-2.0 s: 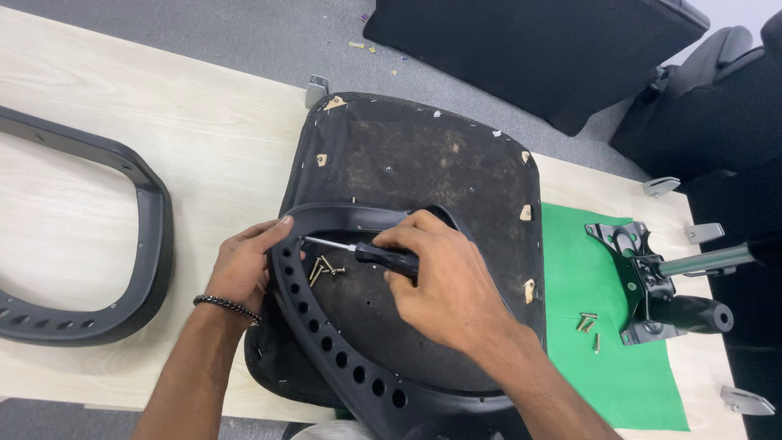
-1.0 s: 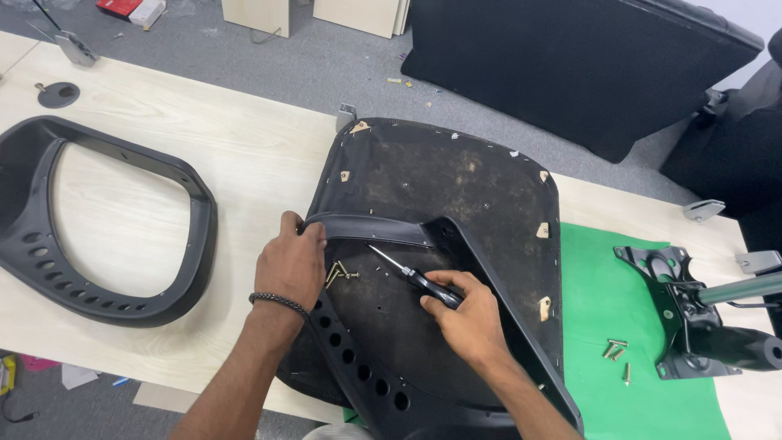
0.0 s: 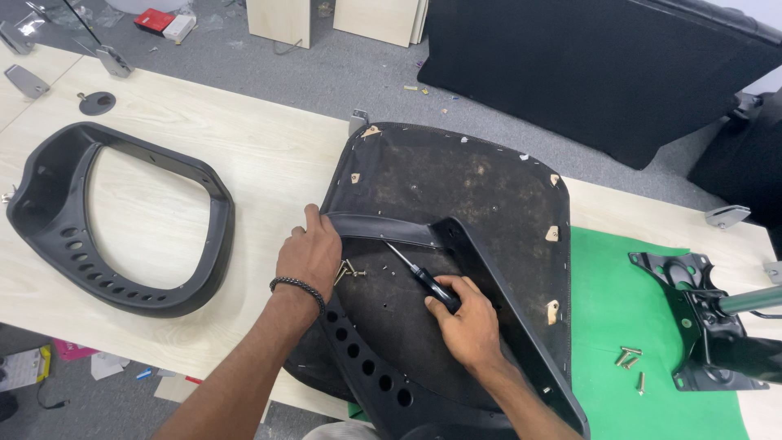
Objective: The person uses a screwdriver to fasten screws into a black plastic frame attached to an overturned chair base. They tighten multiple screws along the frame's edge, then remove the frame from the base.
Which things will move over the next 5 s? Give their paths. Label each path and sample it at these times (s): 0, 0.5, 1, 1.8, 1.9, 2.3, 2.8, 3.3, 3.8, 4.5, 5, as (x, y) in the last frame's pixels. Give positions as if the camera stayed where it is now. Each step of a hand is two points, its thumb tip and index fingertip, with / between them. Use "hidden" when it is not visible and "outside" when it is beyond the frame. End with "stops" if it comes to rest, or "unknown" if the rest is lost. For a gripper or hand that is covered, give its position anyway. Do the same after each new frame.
black-handled screwdriver: (425, 279) (426, 277) (427, 277) (425, 273) (424, 275) (434, 285) (436, 297) (435, 287) (429, 262) (430, 250) (426, 235)
black plastic armrest frame: (354, 351) (355, 349) (355, 348) (354, 353) (354, 353) (354, 353) (354, 353) (365, 362) stops
left hand: (317, 261)/(312, 235) (321, 255)/(321, 230) (319, 255)/(321, 236) (343, 250)/(333, 244) (373, 256)/(360, 251) (397, 293)/(380, 290) (397, 293)/(392, 291) (346, 258)/(339, 241) (374, 248)/(361, 214) (379, 249)/(368, 216) (381, 249)/(372, 215)
right hand: (430, 304)/(435, 288) (430, 302)/(437, 285) (431, 303)/(438, 286) (430, 299)/(436, 280) (429, 300)/(435, 284) (440, 312)/(441, 297) (445, 327)/(452, 308) (445, 301)/(452, 289) (437, 271)/(443, 262) (437, 258)/(442, 251) (439, 231)/(446, 248)

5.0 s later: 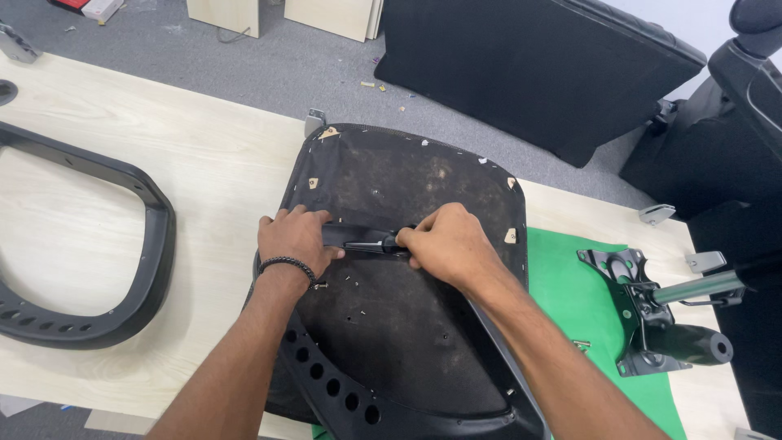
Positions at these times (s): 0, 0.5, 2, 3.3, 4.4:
black-handled screwdriver: (389, 244) (387, 244) (385, 240) (386, 244) (365, 234)
left hand: (340, 258)/(329, 222) (338, 258)/(326, 224) (333, 240)/(325, 229) (339, 240)/(323, 228) (348, 228)/(334, 220)
right hand: (402, 241)/(409, 257) (401, 252)/(407, 246) (397, 244)/(402, 240) (400, 251)/(398, 246) (400, 249)/(401, 251)

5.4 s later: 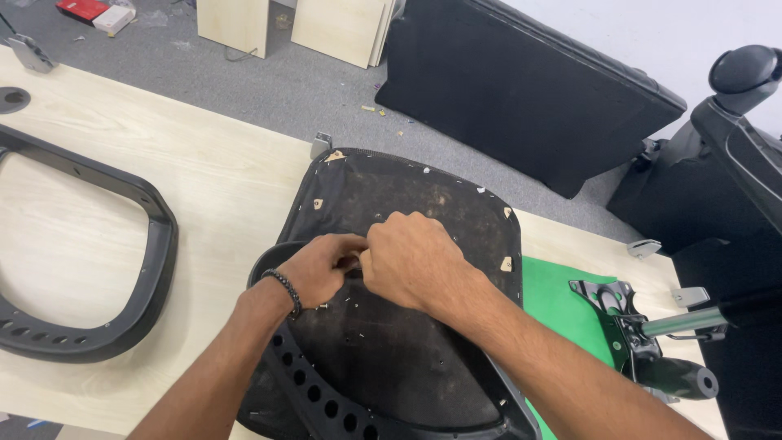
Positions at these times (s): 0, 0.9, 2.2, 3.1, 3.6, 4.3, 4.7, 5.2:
black-handled screwdriver: (363, 257) (365, 245) (343, 247) (334, 241) (349, 231) (337, 229) (357, 224) (359, 218)
left hand: (347, 266)/(375, 250) (334, 255)/(346, 243) (309, 255)/(316, 235) (335, 255)/(334, 249) (324, 255)/(335, 238) (334, 256)/(333, 247) (335, 257)/(334, 249) (331, 250)/(337, 248)
right hand: (378, 256)/(404, 277) (361, 240)/(382, 253) (351, 247)/(371, 256) (345, 260)/(349, 240) (343, 236)/(365, 240) (336, 207)/(343, 200) (350, 227)/(375, 227) (341, 220)/(374, 199)

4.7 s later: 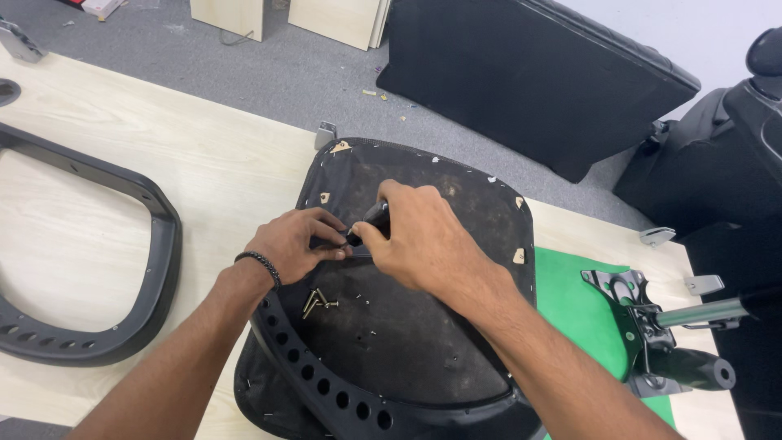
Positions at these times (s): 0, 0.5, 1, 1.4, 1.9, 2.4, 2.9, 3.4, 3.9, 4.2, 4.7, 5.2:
right hand: (361, 228)/(386, 226) (351, 221)/(385, 197) (386, 234)/(358, 221) (364, 218)/(383, 210) (350, 215)/(364, 172) (364, 210)/(376, 178) (367, 209)/(365, 185) (365, 210)/(363, 188) (375, 205)/(372, 181) (379, 211)/(373, 180) stops

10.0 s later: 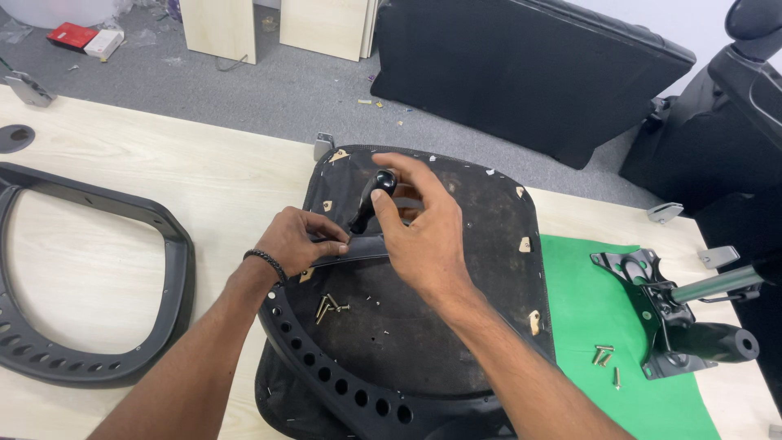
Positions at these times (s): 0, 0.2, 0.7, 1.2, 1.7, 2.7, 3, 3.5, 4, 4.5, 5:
right hand: (379, 198)/(377, 165) (379, 200)/(379, 172) (369, 204)/(369, 177) (370, 202)/(372, 173) (369, 200)/(368, 166) (371, 213)/(383, 193) (362, 202)/(360, 172) (370, 197)/(367, 166) (373, 188)/(369, 165) (382, 189)/(373, 163) (378, 192)/(395, 171)

